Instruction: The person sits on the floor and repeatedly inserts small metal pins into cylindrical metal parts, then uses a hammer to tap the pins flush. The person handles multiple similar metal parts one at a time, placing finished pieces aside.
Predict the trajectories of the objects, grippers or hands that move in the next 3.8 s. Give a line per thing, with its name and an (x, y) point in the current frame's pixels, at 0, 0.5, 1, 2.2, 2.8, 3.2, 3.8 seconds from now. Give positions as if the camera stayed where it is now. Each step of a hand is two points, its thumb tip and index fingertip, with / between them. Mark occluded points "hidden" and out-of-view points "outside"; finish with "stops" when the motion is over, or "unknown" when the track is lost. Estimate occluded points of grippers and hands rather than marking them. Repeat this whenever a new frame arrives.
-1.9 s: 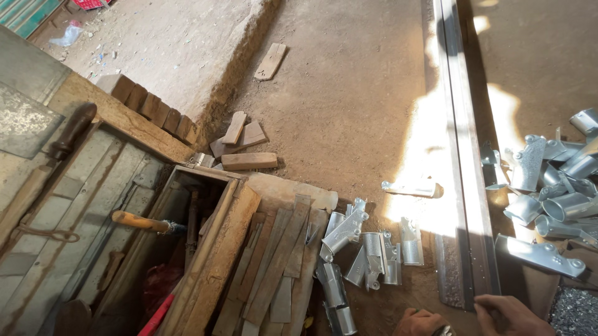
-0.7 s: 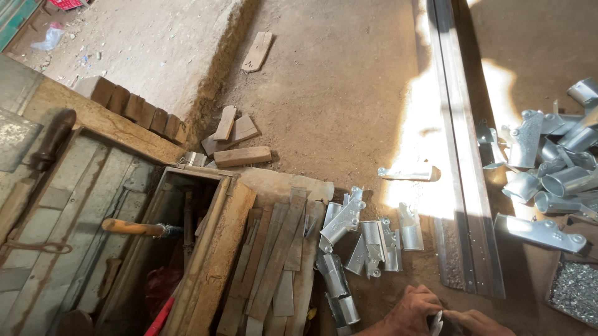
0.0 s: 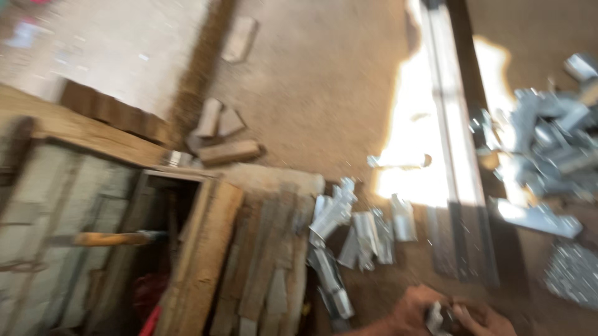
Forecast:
wooden-handled hammer: hidden outside outside outside outside outside (482, 332)
silver cylindrical metal part: (436, 317) (452, 315) (448, 329) (415, 301) (410, 293) (411, 289) (417, 285)
left hand: (447, 331)/(451, 310) (467, 329)/(465, 308) outside/(460, 324) (423, 315)/(424, 296) (415, 305)/(417, 289) (416, 303)/(419, 283) (422, 299)/(425, 280)
right hand: (448, 301)/(451, 288) outside outside outside outside outside outside

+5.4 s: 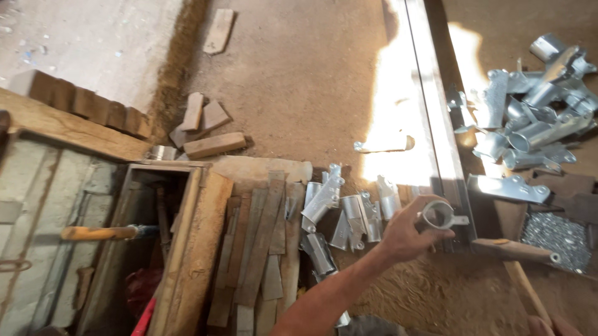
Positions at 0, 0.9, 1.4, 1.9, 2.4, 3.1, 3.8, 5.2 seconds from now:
wooden-handled hammer: (519, 278) (517, 280) (492, 249) (528, 268) (523, 247) (512, 290) (509, 324) (509, 324)
silver cylindrical metal part: (437, 216) (434, 226) (434, 227) (435, 227) (433, 231) (437, 280) (377, 154) (387, 165)
silver cylindrical metal part: (389, 199) (389, 199) (389, 199) (389, 199) (389, 199) (389, 199) (389, 199) (446, 332)
left hand: (451, 235)/(445, 205) (453, 248)/(446, 216) (454, 248)/(446, 215) (455, 248)/(447, 217) (449, 251)/(439, 217) (429, 250)/(453, 268) (392, 175)/(384, 184) (434, 330)/(436, 310)
right hand: (526, 310)/(535, 311) (520, 303)/(533, 313) (519, 288)/(542, 307) (527, 282)/(544, 298) (547, 297)/(553, 314) (528, 329)/outside (573, 293)/(580, 290) (457, 268)/(463, 264)

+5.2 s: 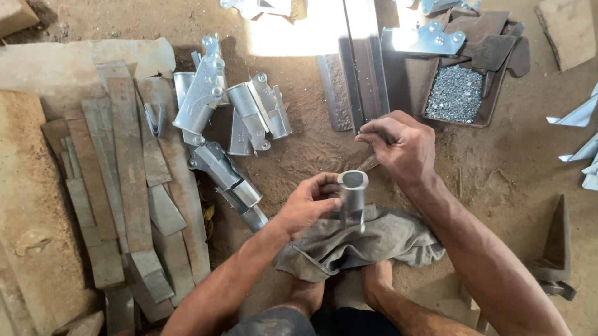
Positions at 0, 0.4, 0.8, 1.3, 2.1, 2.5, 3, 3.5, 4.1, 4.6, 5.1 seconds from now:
wooden-handled hammer: (372, 162) (372, 162) (372, 162) (372, 162) (372, 162) (372, 162) (372, 162) (423, 202) (445, 231) (426, 182) (416, 193)
silver cylindrical metal part: (352, 198) (368, 199) (359, 204) (355, 237) (346, 209) (346, 211) (340, 194) (342, 160) stops
left hand: (341, 200)/(343, 180) (364, 211)/(362, 167) (361, 214)/(366, 184) (341, 212)/(347, 202) (324, 190)/(354, 175) (340, 202)/(352, 176) (344, 197)/(343, 162) (347, 160)/(341, 122) stops
right hand: (362, 136)/(367, 130) (385, 177)/(386, 169) (378, 209)/(376, 201) (370, 228)/(369, 212) (362, 204)/(358, 191) (359, 208)/(357, 194) (383, 197)/(395, 178) (434, 244)/(449, 230) (439, 224)/(445, 220) (443, 223)/(457, 229) (432, 225)/(443, 230)

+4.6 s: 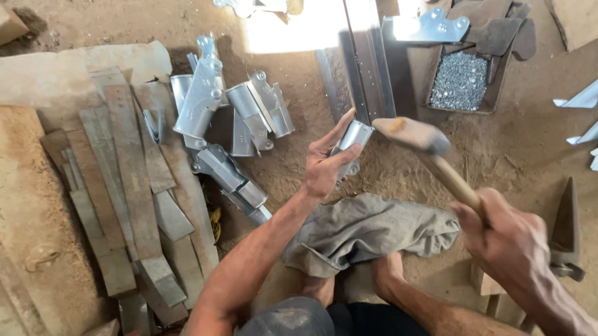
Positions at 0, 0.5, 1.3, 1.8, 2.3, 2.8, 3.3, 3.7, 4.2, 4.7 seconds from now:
wooden-handled hammer: (439, 168) (429, 180) (414, 179) (407, 184) (407, 184) (407, 184) (403, 180) (400, 177) (396, 174) (434, 190)
silver cylindrical metal part: (352, 147) (351, 147) (351, 143) (345, 157) (349, 155) (341, 169) (340, 171) (340, 171) (330, 159) (330, 142)
left hand: (357, 147)/(349, 110) (357, 147)/(350, 111) (359, 146)/(352, 110) (340, 180)/(328, 144) (357, 154)/(347, 122) (339, 180)/(342, 153) (346, 179)/(345, 154) (337, 168)/(344, 149) (345, 165)/(346, 140) (343, 148)/(338, 130)
right hand: (459, 209)/(473, 214) (448, 211)/(458, 216) (421, 198)/(438, 206) (456, 89)/(455, 76) (467, 91)/(473, 81) (362, 124)/(362, 115) (351, 173)/(339, 153) (348, 153)/(347, 143) (396, 181)/(408, 158) (440, 224)/(451, 214)

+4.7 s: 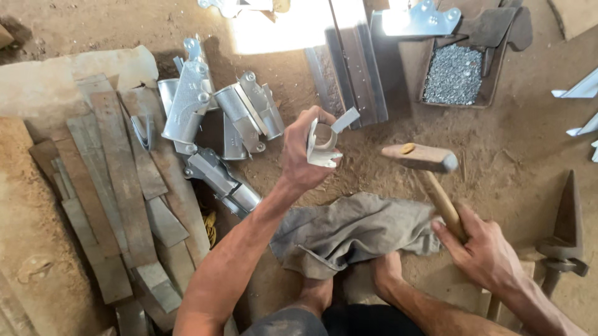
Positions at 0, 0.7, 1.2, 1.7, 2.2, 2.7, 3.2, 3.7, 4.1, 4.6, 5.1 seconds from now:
wooden-handled hammer: (434, 189) (433, 177) (405, 161) (441, 204) (414, 178) (421, 173) stops
silver cylindrical metal part: (322, 144) (326, 143) (327, 139) (328, 137) (321, 133) outside outside hidden hidden hidden hidden
silver cylindrical metal part: (239, 115) (239, 115) (239, 115) (239, 115) (239, 115) (239, 115) (242, 113) (338, 200) (346, 203) (354, 208) (355, 205)
left hand: (336, 149)/(331, 131) (334, 149)/(332, 132) (335, 148)/(333, 130) (333, 144)/(333, 129) (336, 147)/(333, 128) (274, 93)/(254, 42) (266, 109)/(243, 91) (327, 176)/(340, 164) (358, 207)/(343, 168) (360, 213)/(361, 176) (330, 187)/(358, 166)
right hand: (440, 224)/(451, 213) (433, 198)/(442, 199) (433, 197)/(443, 199) (441, 205)/(458, 192) (424, 186)/(435, 189) (442, 91)/(447, 76) (466, 80)/(474, 82) (356, 132)/(363, 127) (357, 129)/(363, 125) (365, 206)/(360, 196) (364, 198)/(364, 188)

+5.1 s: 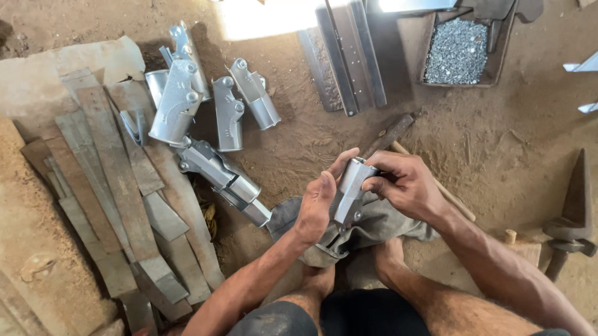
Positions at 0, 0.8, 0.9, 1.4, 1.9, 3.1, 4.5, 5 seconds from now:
wooden-handled hammer: (404, 152) (404, 152) (404, 152) (414, 163) (438, 170) (414, 154) (423, 160) (421, 163)
silver cylindrical metal part: (351, 191) (355, 186) (358, 182) (340, 160) (334, 138) (328, 144) (319, 145) (328, 167)
left hand: (325, 174)/(354, 151) (355, 191)/(354, 151) (354, 191)/(353, 152) (347, 162)/(340, 122) (347, 137)/(337, 98) (348, 133)/(339, 94) (347, 134)/(335, 93) (336, 173)/(313, 145)
right hand: (362, 183)/(362, 173) (361, 186)/(362, 168) (360, 186)/(360, 170) (417, 178)/(428, 158) (453, 212)/(459, 203) (439, 185)/(458, 192) (431, 178)/(441, 180) (455, 58)/(450, 59)

